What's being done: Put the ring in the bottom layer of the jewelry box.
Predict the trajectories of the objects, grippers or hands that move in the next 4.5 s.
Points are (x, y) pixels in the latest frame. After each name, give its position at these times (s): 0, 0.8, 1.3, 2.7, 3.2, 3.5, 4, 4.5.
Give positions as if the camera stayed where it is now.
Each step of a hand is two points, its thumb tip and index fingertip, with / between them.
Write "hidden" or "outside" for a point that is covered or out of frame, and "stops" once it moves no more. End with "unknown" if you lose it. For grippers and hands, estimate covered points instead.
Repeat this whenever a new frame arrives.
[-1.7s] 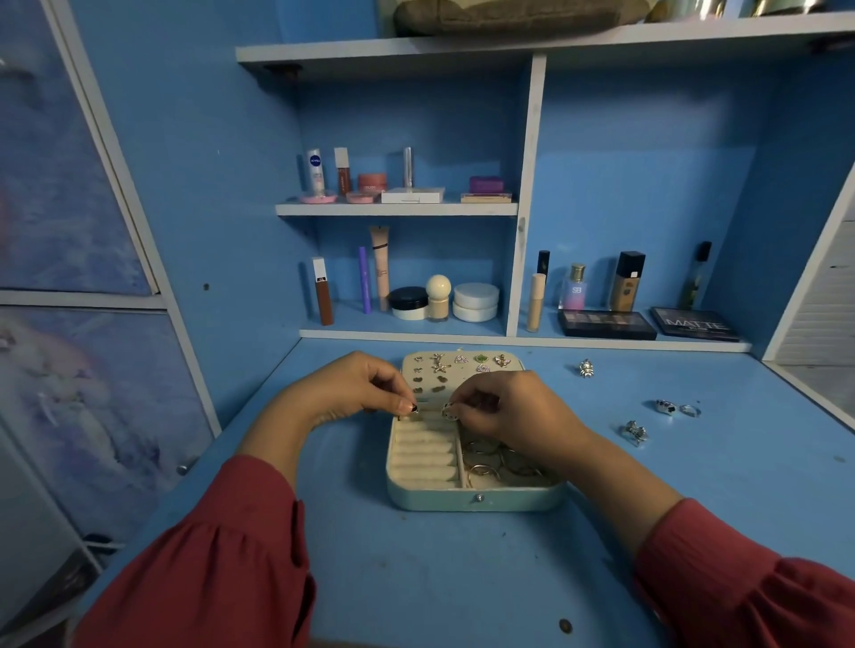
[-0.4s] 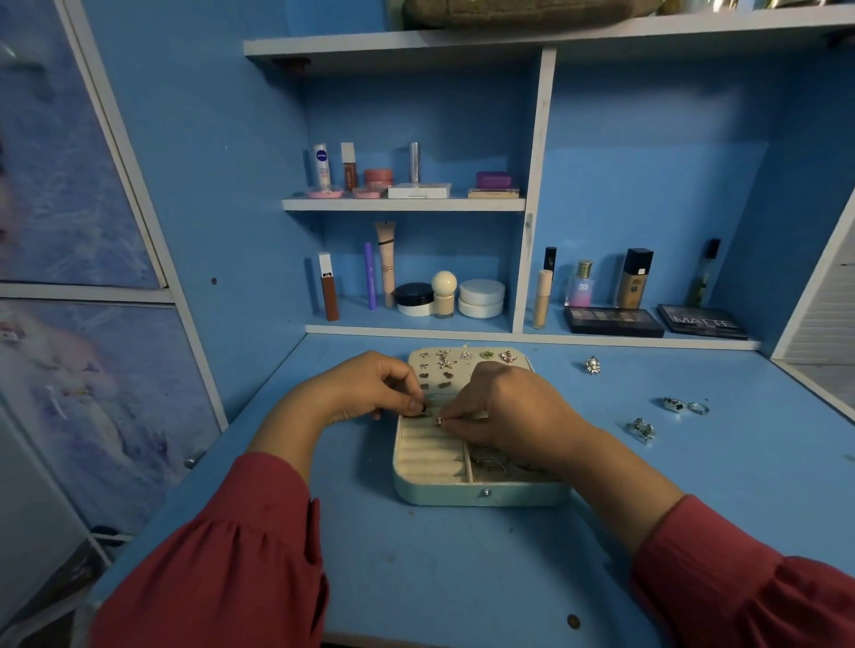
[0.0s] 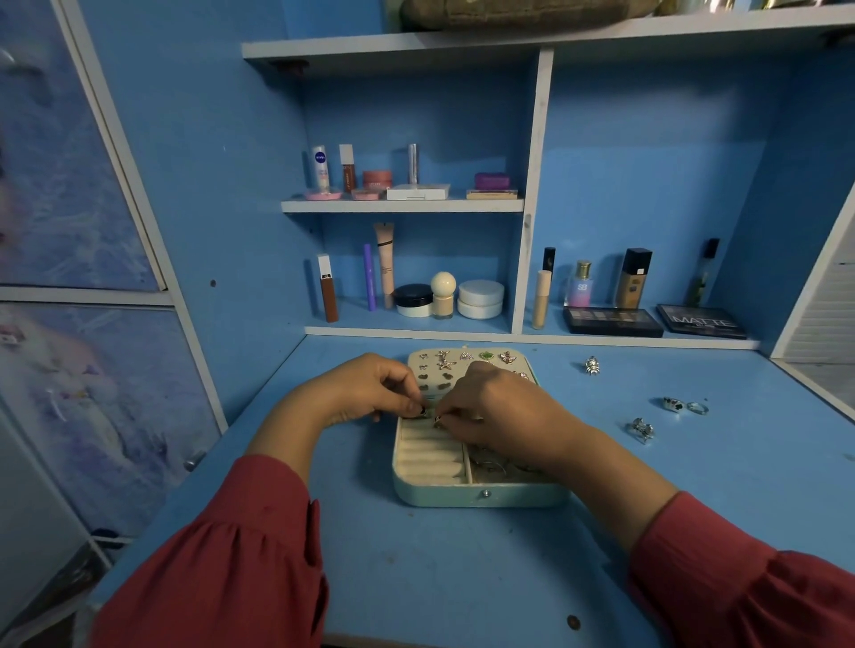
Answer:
wide ornate silver ring: (641, 429) (641, 429) (641, 429) (641, 429) (641, 429) (644, 432) (560, 380) (449, 394)
chunky silver ring with dark stone: (672, 404) (672, 404) (672, 404) hidden hidden (669, 396) (636, 370) (560, 366)
left hand: (420, 413)/(422, 406) (429, 432)/(433, 420) (431, 433)/(436, 428) (575, 379)/(581, 381) (606, 411)/(618, 395) (643, 425)/(643, 415) (553, 380)/(555, 379) (445, 390)/(449, 387)
right hand: (442, 415)/(439, 419) (444, 413)/(441, 407) (443, 421)/(441, 417) (610, 365)/(611, 375) (666, 408)/(660, 400) (649, 404)/(657, 400) (629, 370)/(629, 379) (565, 360)/(554, 356)

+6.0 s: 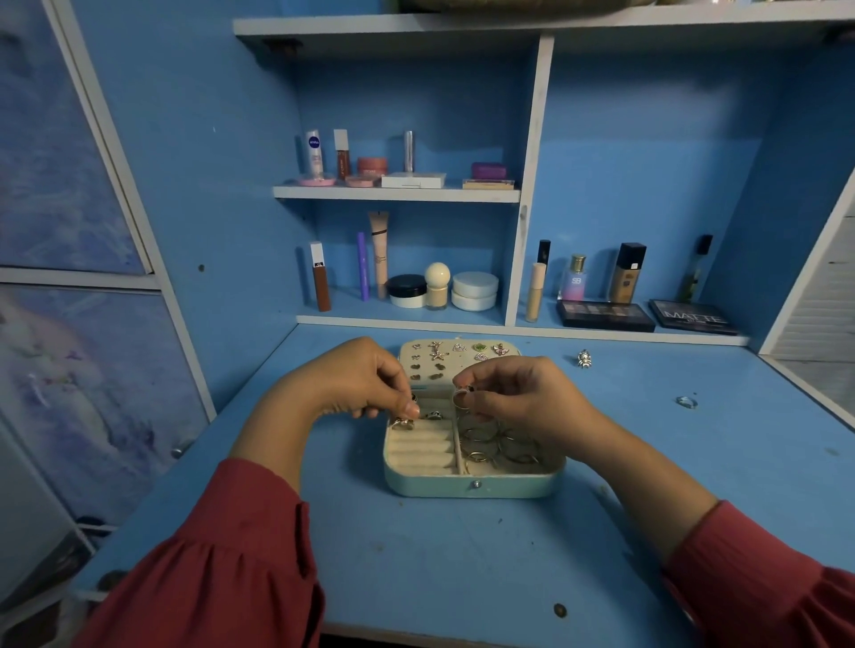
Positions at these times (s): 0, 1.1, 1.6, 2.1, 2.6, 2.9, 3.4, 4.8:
mint green jewelry box: (470, 441) (470, 441) (470, 441) (470, 441) (481, 434) (501, 420) (507, 413) (509, 413)
wide ornate silver ring: (403, 422) (406, 427) hidden hidden hidden hidden hidden (457, 398)
chunky silver ring with dark stone: (462, 398) (436, 419) (435, 418) (432, 428) (447, 422) (469, 408) (477, 402) (484, 407)
thin silver ring: (687, 401) (687, 401) (687, 401) (687, 401) (687, 401) (687, 401) (687, 401) (584, 358)
left hand: (419, 417)/(409, 413) (406, 423)/(406, 416) (421, 436)/(429, 429) (417, 446)/(428, 441) (430, 438)/(444, 428) (456, 424)/(467, 416) (471, 413)/(473, 411) (504, 358)/(506, 361)
right hand: (462, 401)/(457, 385) (441, 428)/(427, 408) (442, 423)/(432, 404) (438, 438)/(427, 418) (455, 428)/(443, 416) (478, 415)/(467, 405) (482, 396)/(476, 391) (592, 360)/(590, 368)

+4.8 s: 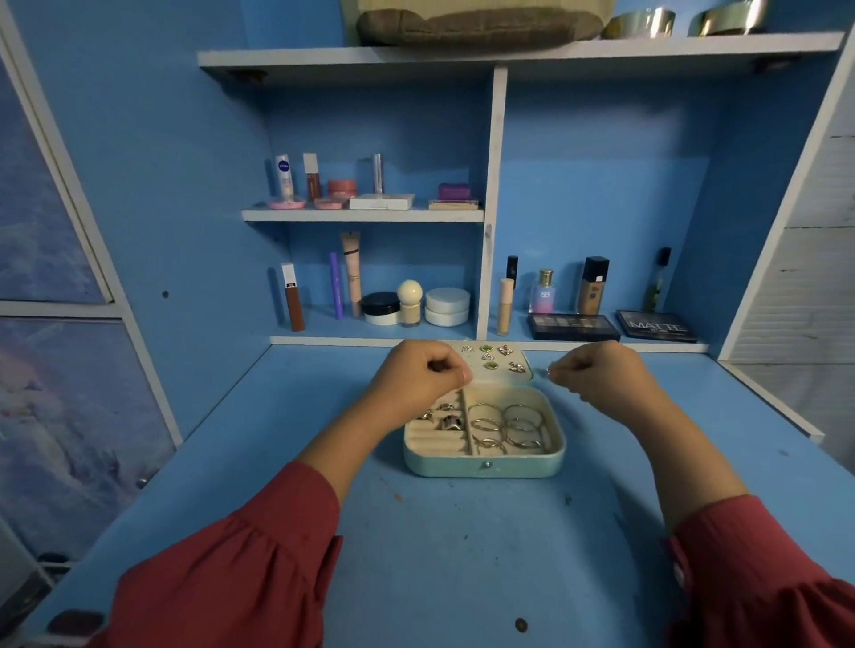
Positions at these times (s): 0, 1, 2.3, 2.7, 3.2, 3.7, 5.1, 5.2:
thin silver ring: (542, 373) hidden (457, 410) (446, 423) (447, 427) (446, 428) stops
silver flower ring: hidden (560, 376) (419, 435) stops
left hand: (469, 374)/(471, 377) (557, 372)/(562, 361) (426, 428)/(437, 419) (424, 432)/(424, 423) stops
right hand: (556, 372)/(556, 380) (610, 412)/(633, 397) (460, 412)/(453, 406) (445, 424)/(444, 423) (445, 430)/(443, 430) (452, 434)/(446, 432) (447, 441)/(443, 435) (446, 445)/(440, 437)

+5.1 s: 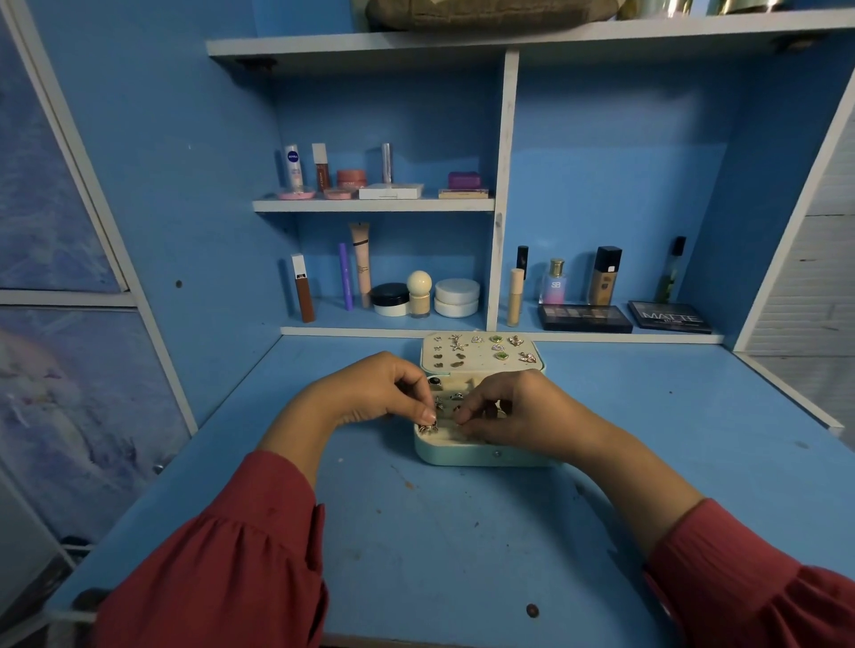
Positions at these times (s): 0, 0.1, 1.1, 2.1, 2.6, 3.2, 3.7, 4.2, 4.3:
left hand: (435, 422)/(435, 413) (435, 421)/(435, 414) (435, 422)/(434, 413) (435, 420)/(435, 415) (407, 348)/(416, 349) (422, 313)/(422, 333) (419, 335)/(424, 329) (419, 348)/(427, 351) (423, 355)/(429, 357)
right hand: (458, 430)/(454, 424) (456, 434)/(450, 426) (456, 432)/(454, 427) (454, 426)/(451, 423) (545, 345)/(535, 342) (545, 335)/(533, 342) (545, 346)/(537, 352) (554, 363)/(544, 366) (554, 369)/(550, 370)

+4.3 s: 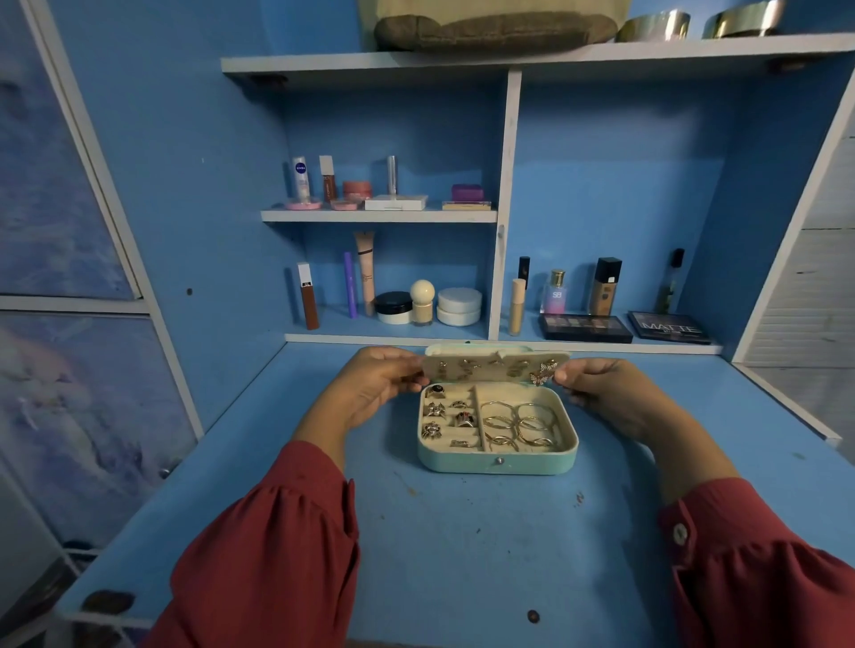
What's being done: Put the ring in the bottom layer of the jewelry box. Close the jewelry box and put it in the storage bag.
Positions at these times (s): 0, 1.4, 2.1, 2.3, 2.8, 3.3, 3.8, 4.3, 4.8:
left hand: (426, 363)/(432, 365) (432, 388)/(434, 384) (424, 361)/(425, 349) (426, 360)/(423, 345) (426, 363)/(427, 336) (421, 340)/(427, 335) (417, 339)/(424, 339) (419, 382)/(430, 371) (426, 400)/(434, 385)
right hand: (555, 378)/(550, 379) (544, 387)/(542, 394) (550, 368)/(545, 364) (549, 365)/(549, 360) (548, 367)/(551, 351) (548, 372)/(546, 351) (563, 375)/(552, 357) (571, 382)/(557, 374) (558, 391)/(554, 409)

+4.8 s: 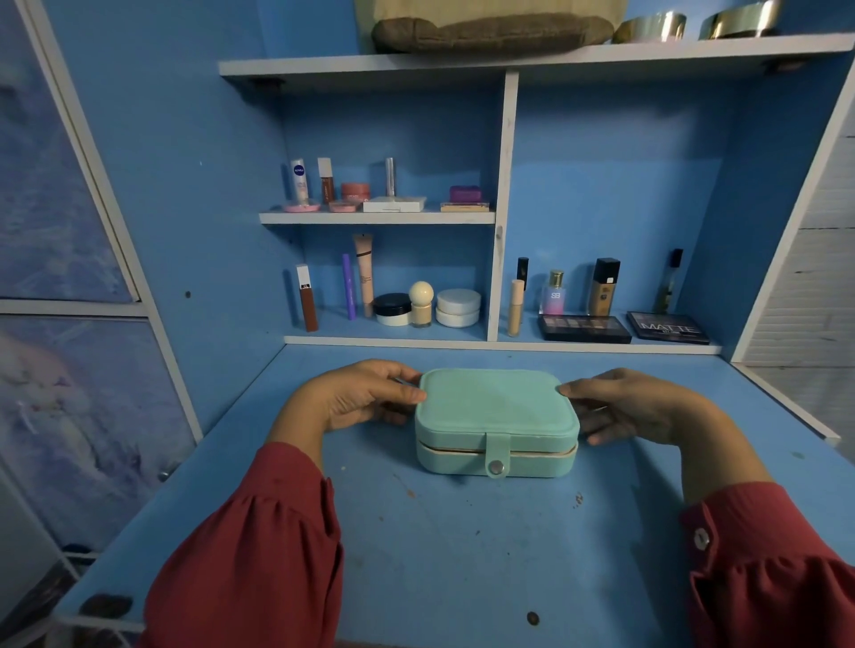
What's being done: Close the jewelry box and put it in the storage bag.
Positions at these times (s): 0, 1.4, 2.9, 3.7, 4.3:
mint green jewelry box: (496, 421) (491, 370) (495, 353) (497, 354) (502, 360)
left hand: (425, 401)/(433, 386) (459, 388)/(454, 344) (487, 365)/(499, 344) (483, 363)/(495, 344) (466, 336)/(442, 339)
right hand: (557, 392)/(553, 410) (518, 403)/(529, 338) (495, 374)/(507, 327) (492, 380)/(505, 325) (568, 339)/(553, 354)

